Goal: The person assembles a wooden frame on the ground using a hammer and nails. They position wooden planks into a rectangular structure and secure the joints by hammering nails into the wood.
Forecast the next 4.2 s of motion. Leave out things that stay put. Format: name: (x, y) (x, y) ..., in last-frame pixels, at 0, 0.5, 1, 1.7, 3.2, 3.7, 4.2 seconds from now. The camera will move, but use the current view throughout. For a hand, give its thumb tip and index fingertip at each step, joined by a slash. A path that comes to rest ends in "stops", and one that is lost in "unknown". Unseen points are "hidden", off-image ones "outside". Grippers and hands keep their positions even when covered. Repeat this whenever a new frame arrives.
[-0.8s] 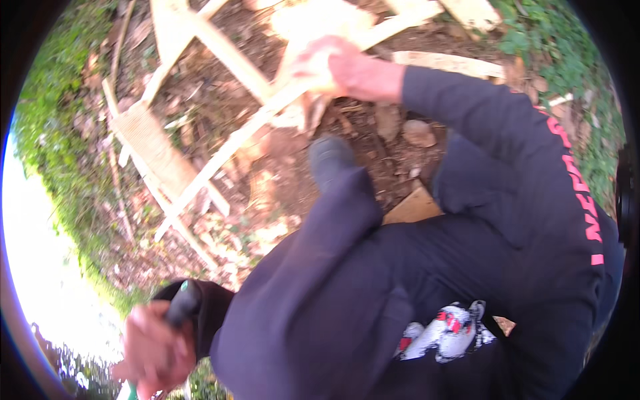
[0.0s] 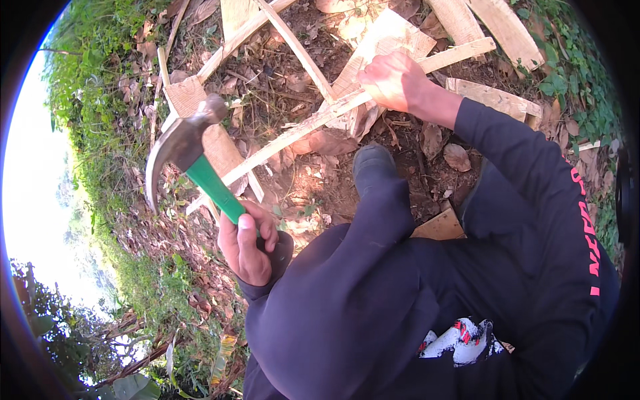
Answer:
claw hammer with green handle: (198, 168) (294, 143) (302, 139) (297, 138) (268, 157) (301, 141) (242, 159)
left hand: (238, 217)/(253, 213) (294, 191)/(292, 178) (301, 188)/(300, 177) (294, 189)/(297, 178) (283, 203)/(283, 185) (301, 192)/(293, 177) (282, 193)/(278, 180)

